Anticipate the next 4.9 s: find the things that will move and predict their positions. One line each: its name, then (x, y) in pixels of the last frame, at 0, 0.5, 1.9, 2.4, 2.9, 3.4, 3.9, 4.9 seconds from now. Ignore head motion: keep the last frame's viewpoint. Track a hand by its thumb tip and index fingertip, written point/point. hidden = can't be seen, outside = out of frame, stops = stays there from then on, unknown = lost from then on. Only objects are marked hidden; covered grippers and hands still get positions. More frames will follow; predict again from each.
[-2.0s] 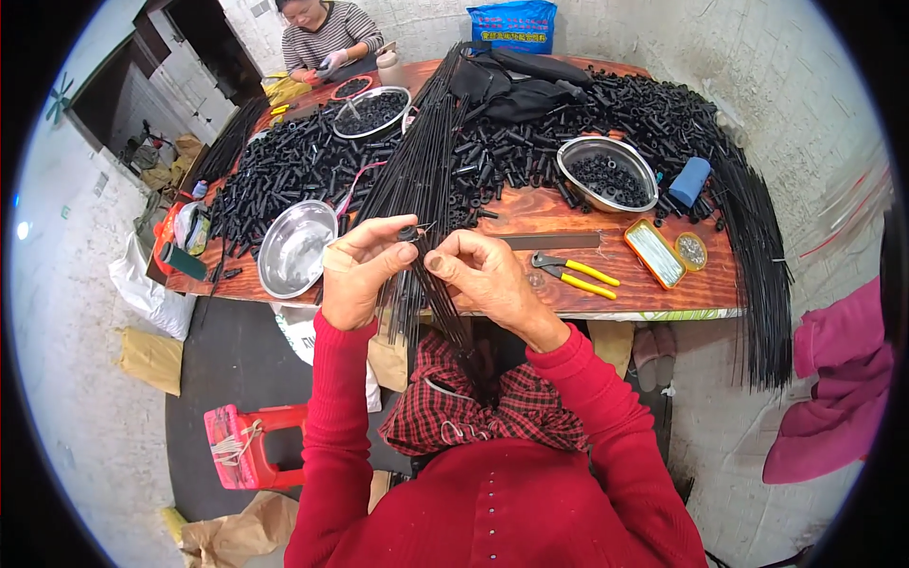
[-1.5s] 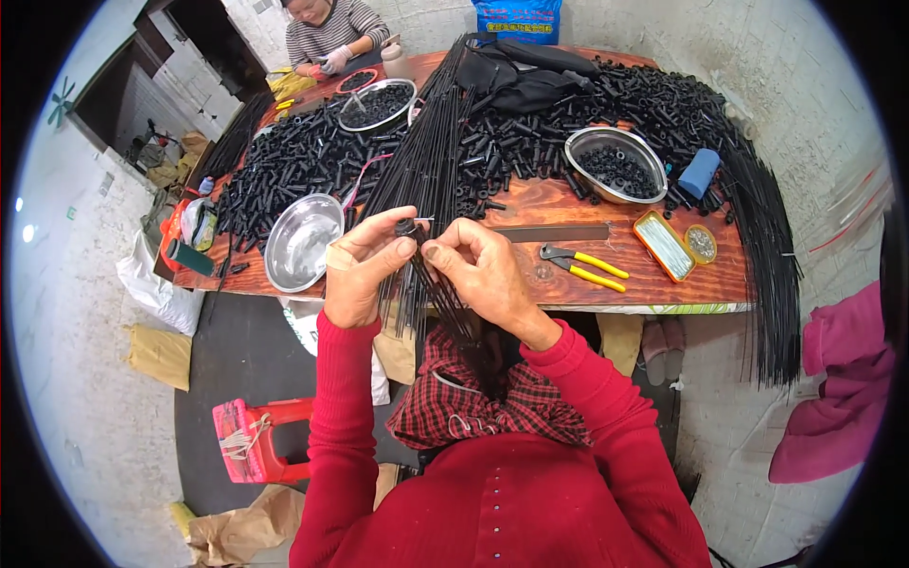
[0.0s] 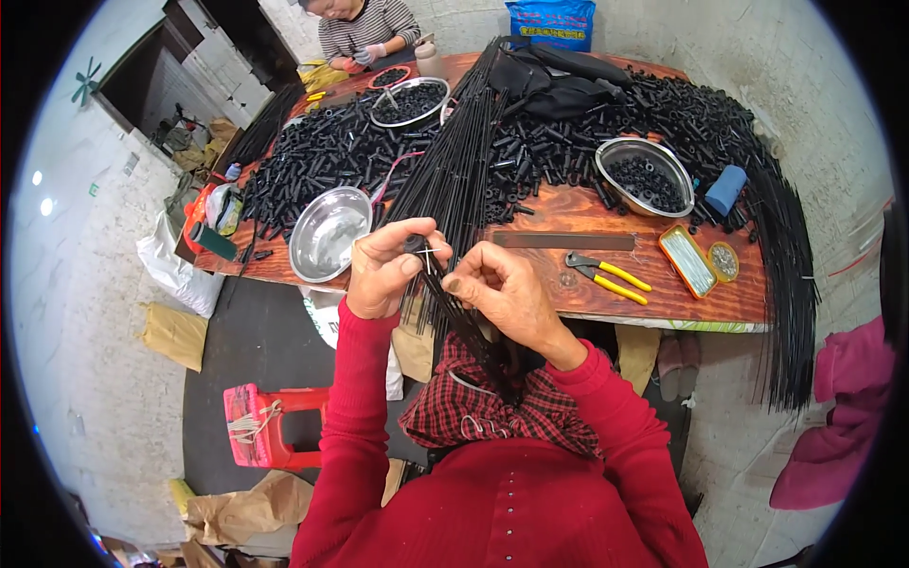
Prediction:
black umbrella rib assembly with hub: (457, 315) (457, 320) (475, 316) (480, 306) (488, 299) (476, 310) (472, 317) (489, 333)
yellow-handled cutting pliers: (604, 274) (604, 274) (604, 274) (604, 274) (604, 274) (597, 271) (607, 262) (573, 242)
left hand: (412, 265)/(427, 218) (410, 273)/(427, 232) (461, 268)/(458, 228) (483, 257)/(482, 225) (484, 250)/(486, 208) (441, 235)/(463, 201) (458, 244)/(478, 224) (497, 262)/(513, 232)
right hand: (450, 279)/(461, 287) (446, 283)/(464, 283) (462, 281)/(469, 267) (493, 256)/(501, 236) (532, 256)/(528, 247) (602, 287)/(612, 269) (600, 261)/(597, 277) (610, 258)/(597, 244)

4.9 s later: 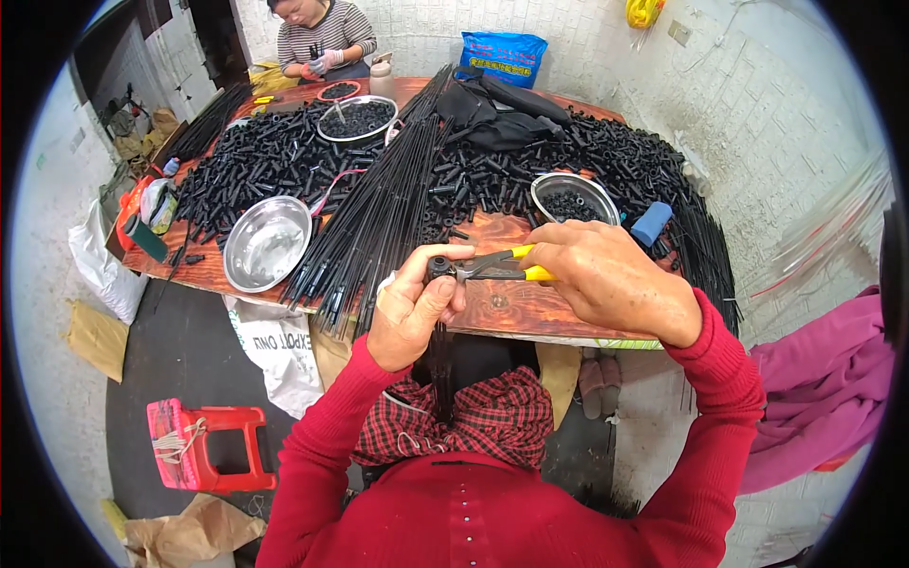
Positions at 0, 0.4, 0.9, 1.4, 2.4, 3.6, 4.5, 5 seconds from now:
yellow-handled cutting pliers: (523, 263) (523, 268) (526, 307) (520, 302) (514, 286) (519, 303) (508, 300) (504, 298)
left hand: (454, 278)/(465, 251) (447, 283)/(460, 259) (453, 288)/(463, 261) (444, 280)/(458, 251) (444, 274)/(460, 250) (439, 281)/(471, 263) (428, 276)/(458, 257) (424, 274)/(455, 255)
right hand: (554, 278)/(542, 265) (537, 285)/(543, 266) (523, 296)/(546, 342) (545, 287)/(547, 345) (534, 320)/(545, 272) (544, 322)/(517, 321) (524, 316)/(513, 337) (515, 312)/(500, 335)

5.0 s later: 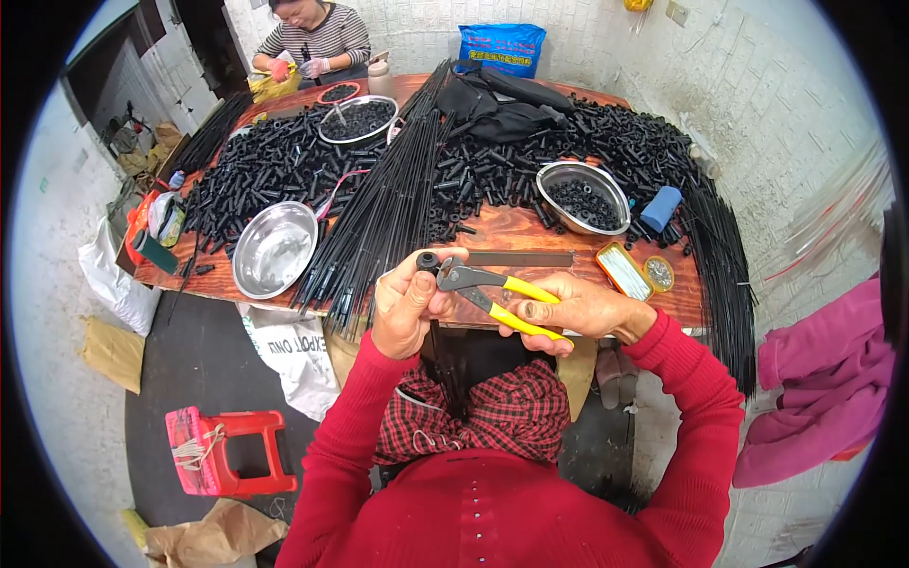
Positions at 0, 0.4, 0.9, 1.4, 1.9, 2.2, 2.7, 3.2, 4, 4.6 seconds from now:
black umbrella rib assembly with hub: (440, 341) (449, 341) (444, 337) (454, 336) (460, 329) (472, 321) (459, 317) (458, 319) (443, 345) (452, 340)
yellow-handled cutting pliers: (503, 297) (515, 289) (504, 295) (535, 339) (652, 265) (653, 265) (661, 267) (628, 229) (506, 233) (512, 232)
left hand: (425, 274)/(458, 253) (434, 273)/(467, 252) (422, 270)/(459, 255) (417, 262)/(438, 247) (411, 255)/(431, 237) (427, 249)/(449, 228) (443, 251)/(462, 243) (451, 252)/(475, 239) (454, 277)/(468, 242) (461, 274)/(474, 240)
right hand: (520, 308)/(508, 332) (538, 294)/(527, 315) (521, 307)/(516, 339) (545, 356)/(549, 345) (656, 273)/(657, 266) (660, 273)/(662, 270) (660, 270)/(664, 267) (606, 237)/(606, 243) (476, 258)/(470, 271) (482, 257)/(466, 255)

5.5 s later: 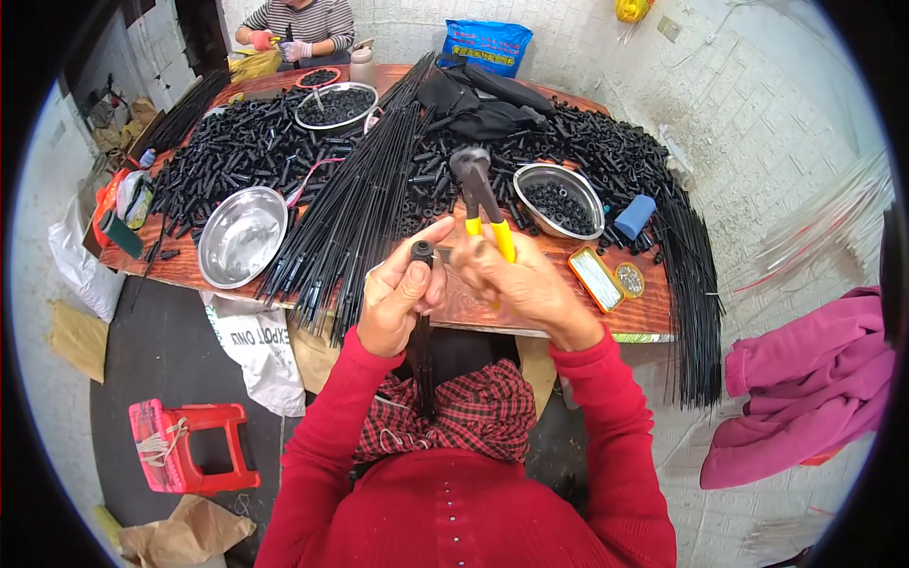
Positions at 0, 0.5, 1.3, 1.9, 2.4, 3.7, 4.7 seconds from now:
black umbrella rib assembly with hub: (422, 335) (423, 335) (415, 341) (412, 342) (411, 339) (405, 283) hidden
yellow-handled cutting pliers: (486, 220) (507, 280) (500, 278) (499, 269) (484, 260) (498, 270) (513, 283)
left hand: (420, 262)/(445, 225) (427, 260)/(448, 237) (425, 261)/(442, 238) (423, 260)/(440, 243) (417, 249)/(427, 229) (416, 299)/(416, 272) (325, 163)/(326, 139)
right hand: (468, 246)/(461, 265) (496, 302)/(518, 299) (491, 300)/(479, 291) (497, 283)/(490, 283) (478, 274)/(492, 266) (495, 288)/(493, 268) (626, 288)/(626, 278)

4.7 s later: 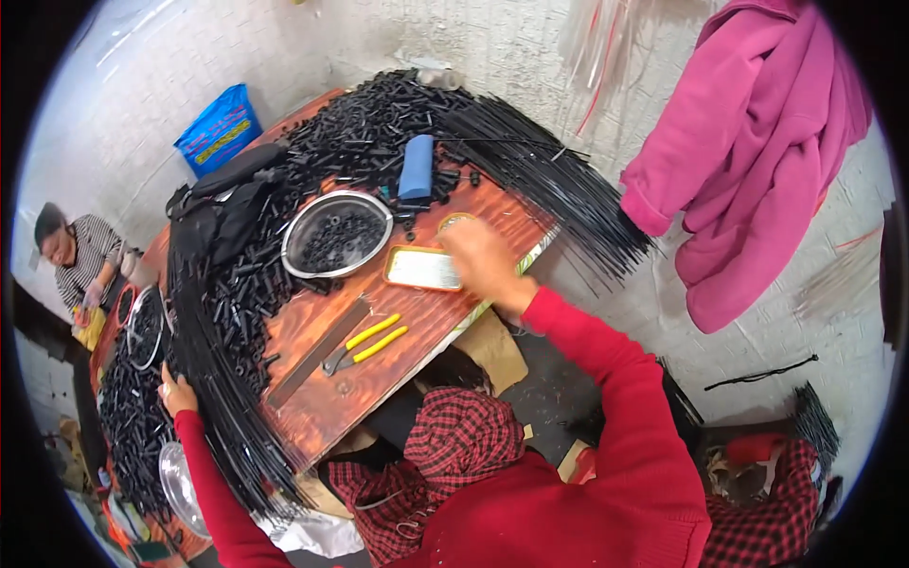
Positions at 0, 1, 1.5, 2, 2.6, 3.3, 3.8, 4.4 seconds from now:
bunch of thin black ribs: hidden (543, 155) (547, 175) (543, 175) (545, 156) (543, 163) (538, 178) (543, 138)
left hand: (179, 377)/(162, 361) (198, 421)/(189, 409) (204, 423)/(197, 413) (206, 427)/(200, 417) (204, 428)/(198, 418) (202, 433)/(197, 423) (206, 436)/(202, 427) (199, 434)/(195, 425)
right hand: (452, 253)/(443, 244) (538, 160)/(540, 159) (535, 181)/(543, 173) (534, 179)/(540, 175) (534, 150)/(541, 154) (528, 165)/(535, 161) (535, 178)/(538, 178) (531, 136)/(541, 133)

